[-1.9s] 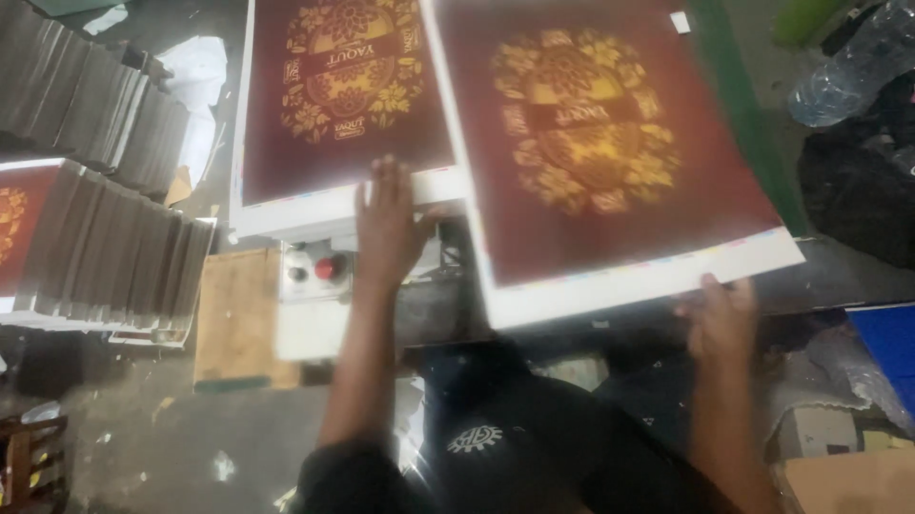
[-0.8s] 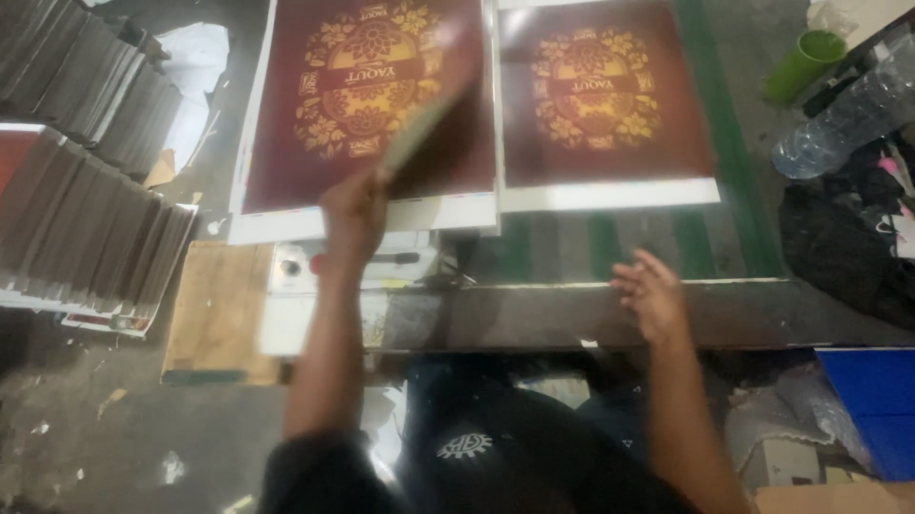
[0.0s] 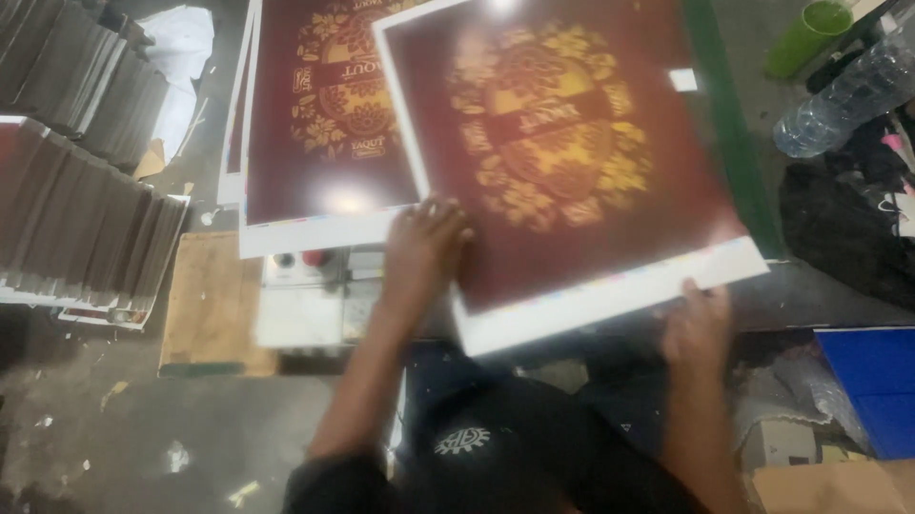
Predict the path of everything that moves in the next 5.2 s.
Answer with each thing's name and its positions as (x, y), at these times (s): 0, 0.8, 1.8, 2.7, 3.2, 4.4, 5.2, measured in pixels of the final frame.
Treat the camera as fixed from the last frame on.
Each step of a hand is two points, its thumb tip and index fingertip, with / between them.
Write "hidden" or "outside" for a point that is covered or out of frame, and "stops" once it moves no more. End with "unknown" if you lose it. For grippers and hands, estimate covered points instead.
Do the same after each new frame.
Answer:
maroon and gold printed sheet: (550, 126) (605, 141) (598, 37) (598, 37) hidden hidden hidden
maroon and gold printed sheet: (350, 79) (358, 73) (453, 97) (629, 179) (599, 117) (624, 16) hidden
maroon and gold printed sheet: hidden hidden (289, 113) (363, 78) (367, 92) (621, 161) (610, 138)
left hand: (472, 242)/(466, 215) (421, 234)/(406, 220) (546, 281)/(544, 255) (376, 215)/(382, 202) (396, 229)/(399, 221) (425, 198)/(402, 154) (401, 174)/(401, 181)
right hand: (685, 281)/(690, 263) (703, 265)/(711, 255) (580, 265)/(572, 253) (738, 326)/(742, 312) (693, 234)/(694, 232) (734, 327)/(737, 317) (692, 260)/(696, 253)

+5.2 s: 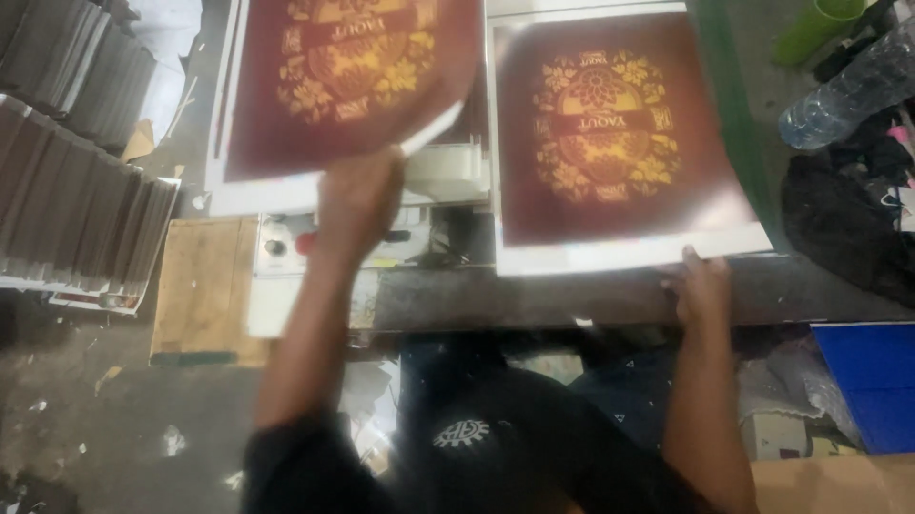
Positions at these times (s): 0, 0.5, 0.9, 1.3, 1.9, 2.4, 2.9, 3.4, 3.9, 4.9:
maroon and gold printed sheet: (606, 126) (619, 42) (619, 42) hidden hidden hidden hidden hidden hidden hidden
maroon and gold printed sheet: (357, 29) (423, 91) (495, 119) (610, 156) (616, 157) (642, 39) (642, 39) (642, 39) (642, 39) hidden
maroon and gold printed sheet: hidden (267, 42) (267, 42) (267, 42) (352, 12) (387, 76) (463, 114) (597, 162) (618, 179) (601, 74)
maroon and gold printed sheet: hidden hidden hidden hidden hidden (249, 55) (249, 55) (249, 55) (352, 23) (332, 24)
left hand: (393, 161)/(392, 168) (537, 280)/(532, 268) (506, 239)/(503, 221) (411, 187)/(395, 135) (380, 130)/(377, 138) (477, 244)/(463, 238) (556, 286)/(543, 261) (409, 180)/(398, 134) (381, 136)/(393, 118) (385, 116)/(381, 122)
right hand: (687, 249)/(691, 241) (596, 277)/(594, 257) (645, 275)/(640, 264) (738, 317)/(737, 302) (721, 295)/(724, 283) (690, 271)/(697, 254) (614, 272)/(609, 263) (726, 320)/(731, 304) (730, 322)/(736, 309) (664, 285)/(666, 268)

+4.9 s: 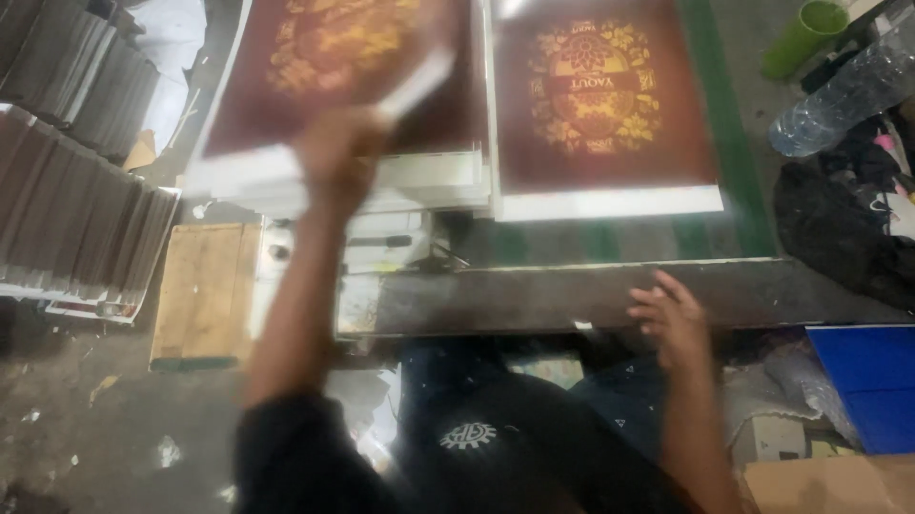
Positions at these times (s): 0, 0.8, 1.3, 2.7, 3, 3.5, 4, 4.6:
maroon and gold printed sheet: (343, 29) (584, 147) (613, 185) (612, 35) (612, 35) (612, 35) hidden hidden
maroon and gold printed sheet: hidden (355, 29) (355, 37) (436, 86) (444, 87) (541, 99) (600, 164) (572, 46)
maroon and gold printed sheet: hidden hidden hidden hidden hidden (229, 74) (379, 90) (355, 77)
left hand: (386, 124)/(381, 129) (440, 197)/(405, 151) (409, 188)/(398, 180) (513, 238)/(509, 237) (516, 245)/(509, 233) (208, 171)/(218, 170) (374, 197)/(371, 192) (433, 238)/(434, 228)
right hand: (656, 292)/(658, 276) (707, 313)/(705, 301) (732, 323)/(736, 313) (551, 264)/(548, 234) (533, 252)/(528, 235) (637, 262)/(642, 250) (712, 289)/(714, 284) (658, 216)/(657, 210)

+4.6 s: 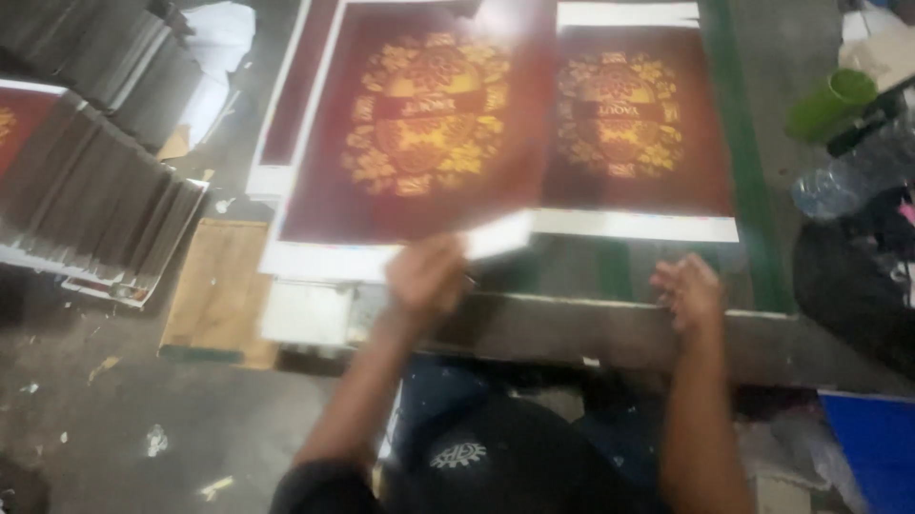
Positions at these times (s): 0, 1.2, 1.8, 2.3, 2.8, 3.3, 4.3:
maroon and gold printed sheet: (429, 107) (640, 217) (635, 155) (689, 92) (689, 92) (689, 92) hidden
maroon and gold printed sheet: (293, 86) (293, 86) (411, 50) (491, 132) (593, 195) (648, 231) (621, 114)
maroon and gold printed sheet: hidden hidden hidden (338, 66) (338, 66) (409, 57) (403, 46)
left hand: (461, 258)/(463, 248) (456, 205)/(434, 178) (432, 163)/(432, 167) (582, 321)/(577, 301) (449, 210)/(441, 164) (434, 182)/(426, 173) (415, 166)/(415, 158)
right hand: (681, 262)/(680, 255) (761, 366)/(778, 348) (720, 298)/(730, 292) (599, 308)/(584, 298) (738, 356)/(741, 341) (765, 387)/(769, 377) (694, 313)/(697, 297)

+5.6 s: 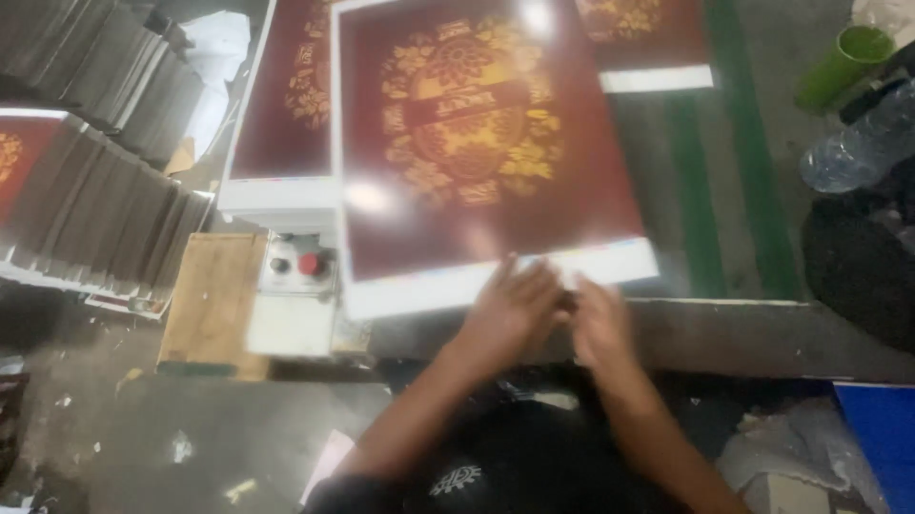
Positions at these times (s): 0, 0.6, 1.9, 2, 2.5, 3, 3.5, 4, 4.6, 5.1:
maroon and gold printed sheet: (465, 111) (646, 139) (625, 44) (625, 44) hidden hidden hidden hidden hidden hidden
maroon and gold printed sheet: (300, 64) (300, 64) (471, 174) (511, 188) (599, 198) (591, 162) (592, 57) (592, 57) (592, 57) hidden
maroon and gold printed sheet: hidden hidden (279, 130) (279, 130) (279, 130) (299, 118) (302, 52) (327, 61) (568, 114) (626, 157)
left hand: (547, 302)/(549, 274) (449, 214)/(426, 178) (550, 327)/(547, 287) (500, 285)/(503, 250) (452, 200)/(428, 159) (442, 195)/(423, 187) (398, 145)/(401, 146) (373, 115)/(372, 122) (470, 229)/(455, 194) (411, 205)/(410, 197)
right hand: (582, 278)/(568, 270) (740, 283)/(740, 273) (645, 298)/(637, 280) (690, 310)/(693, 279) (771, 328)/(781, 307) (742, 255)/(750, 242) (698, 220)/(714, 208) (611, 271)/(604, 250) (716, 269)/(723, 260) (754, 282)/(767, 265)

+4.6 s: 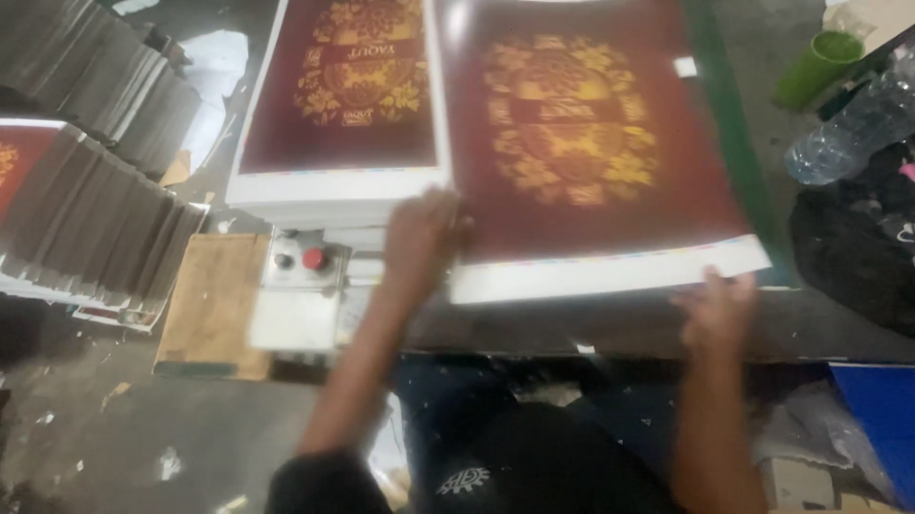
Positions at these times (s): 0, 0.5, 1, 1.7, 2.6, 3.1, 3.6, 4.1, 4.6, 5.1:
maroon and gold printed sheet: (565, 117) (618, 161) (599, 92) (621, 42) hidden hidden hidden hidden hidden hidden
maroon and gold printed sheet: (365, 54) (374, 65) (364, 61) (497, 127) (614, 162) (601, 107) (601, 107) hidden hidden hidden
maroon and gold printed sheet: hidden hidden hidden (316, 71) (374, 67) (371, 54) (453, 116) (594, 144) (632, 186) (609, 134)
maroon and gold printed sheet: hidden hidden hidden hidden hidden hidden (295, 78) (295, 78) (380, 72) (403, 91)
left hand: (473, 230)/(458, 197) (417, 207)/(416, 200) (404, 198)/(405, 193) (507, 271)/(506, 246) (430, 200)/(409, 185) (399, 160)/(404, 156) (560, 288)/(552, 261) (428, 206)/(418, 164) (411, 163)/(406, 162) (463, 236)/(464, 219)
right hand: (707, 267)/(713, 258) (744, 281)/(754, 264) (707, 208)/(704, 204) (659, 264)/(658, 253) (738, 280)/(750, 269) (698, 245)/(704, 234) (595, 262)/(581, 262) (749, 301)/(754, 284) (771, 322)/(780, 300) (723, 254)/(721, 251)

